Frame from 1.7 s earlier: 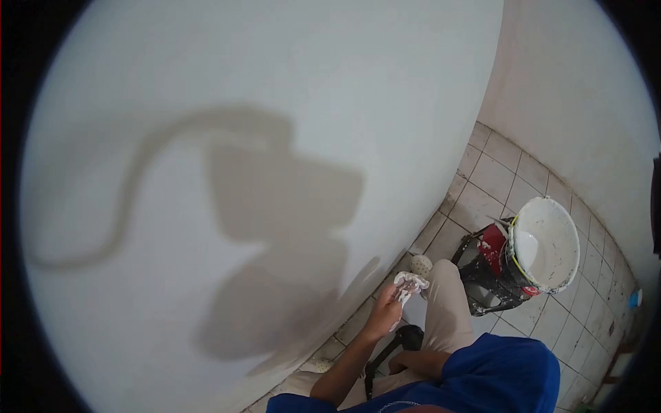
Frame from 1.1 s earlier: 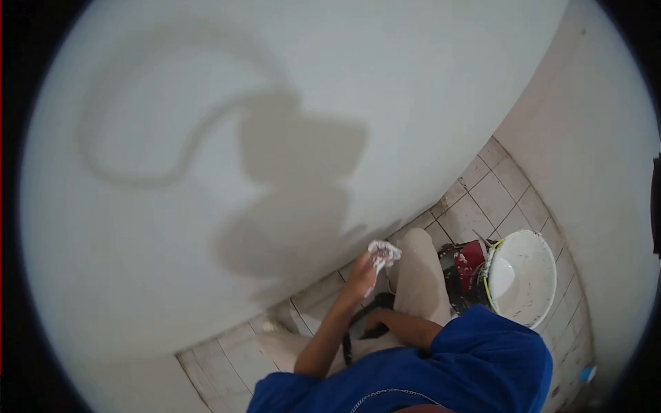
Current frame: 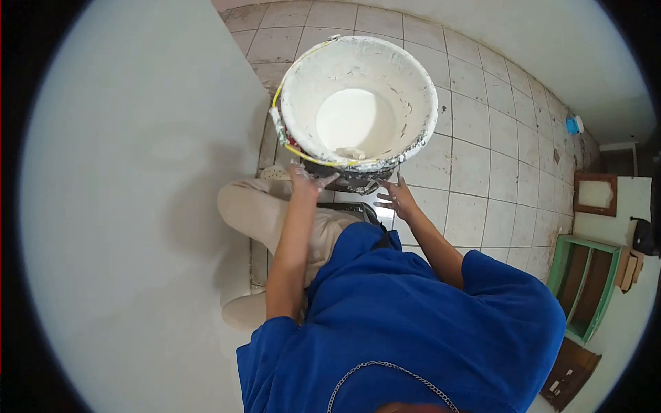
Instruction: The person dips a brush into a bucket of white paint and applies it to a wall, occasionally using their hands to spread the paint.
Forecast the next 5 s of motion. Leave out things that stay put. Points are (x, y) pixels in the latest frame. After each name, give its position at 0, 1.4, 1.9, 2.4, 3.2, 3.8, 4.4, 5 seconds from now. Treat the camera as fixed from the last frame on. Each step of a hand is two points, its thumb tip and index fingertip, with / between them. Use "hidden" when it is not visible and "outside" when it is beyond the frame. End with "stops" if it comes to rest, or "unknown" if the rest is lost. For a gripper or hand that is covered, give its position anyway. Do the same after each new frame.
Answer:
wide white paintbrush: (350, 154) hidden hidden hidden hidden hidden hidden (365, 149)
low black plastic stool: (353, 213) (353, 213) (353, 213) (311, 257) (370, 208) stops
left hand: (290, 155)/(309, 154) (278, 221)/(289, 202) (240, 338)/(228, 338) (218, 331)/(209, 330) (236, 278)/(216, 277) (267, 257)/(225, 254) (325, 172)/(312, 152) (351, 153)/(320, 121)
right hand: (382, 183)/(395, 175) (355, 198)/(358, 188) (238, 326)/(236, 319) (309, 304)/(310, 296) (262, 273)/(243, 265) (221, 243)/(208, 249) (385, 117)/(378, 109) (378, 136)/(356, 138)

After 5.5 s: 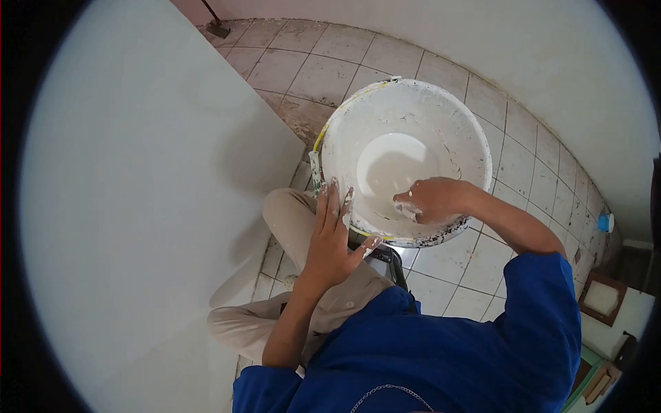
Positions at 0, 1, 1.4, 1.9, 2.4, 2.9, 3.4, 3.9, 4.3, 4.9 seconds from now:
wide white paintbrush: (406, 209) (464, 203) (468, 194) (487, 182) (482, 196) (494, 186) (417, 146) (125, 306) (128, 308) (163, 295)
left hand: (375, 240)/(351, 192) (372, 236)/(346, 196) (371, 241)/(341, 197) (368, 244)/(338, 202) (371, 237)/(345, 198) (366, 241)/(337, 199) (232, 308)/(197, 290) (207, 331)/(193, 321) (210, 313)/(200, 304) (209, 311)/(201, 301)
right hand: (423, 219)/(401, 205) (484, 233)/(497, 212) (486, 229)/(495, 214) (491, 228)/(501, 214) (489, 235)/(497, 223) (489, 226)/(495, 211) (449, 193)/(429, 167) (147, 315)/(151, 318) (148, 318)/(156, 323) (178, 301)/(188, 308)

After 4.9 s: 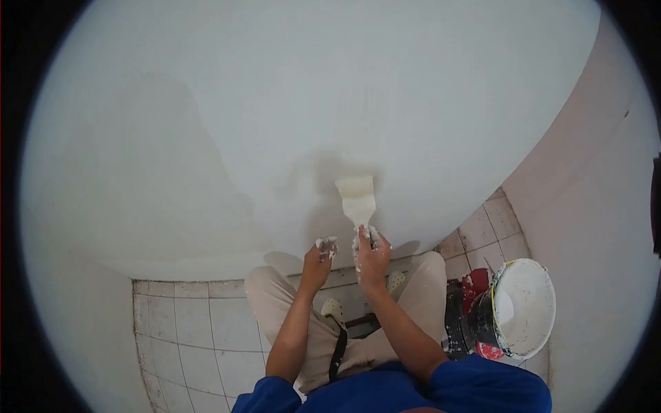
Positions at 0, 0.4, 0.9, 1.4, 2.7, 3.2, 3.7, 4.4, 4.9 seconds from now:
wide white paintbrush: (358, 205) (363, 252) (362, 231) (384, 172) (405, 108) (364, 245) (386, 169) (363, 221) (366, 232)
left hand: (327, 253)/(332, 241) (309, 247)/(313, 241) (314, 247)/(318, 242) (317, 247)/(324, 242) (322, 250)/(327, 243) (323, 248)/(328, 245) (320, 249)/(325, 244) stops
right hand: (363, 225)/(359, 236) (367, 263)/(364, 271) (366, 242)/(362, 253) (395, 195)/(386, 209) (416, 146)/(405, 166) (365, 253)/(363, 259) (396, 190)/(391, 206) (367, 238)/(362, 249) (371, 239)/(368, 249)

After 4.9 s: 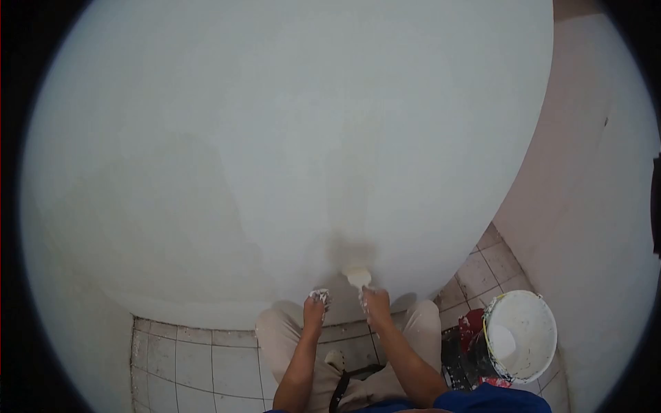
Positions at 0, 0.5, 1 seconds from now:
wide white paintbrush: (359, 280) (357, 149) (352, 291)
right hand: (364, 286)/(362, 294) (366, 182)/(359, 200) (353, 299)/(350, 308)

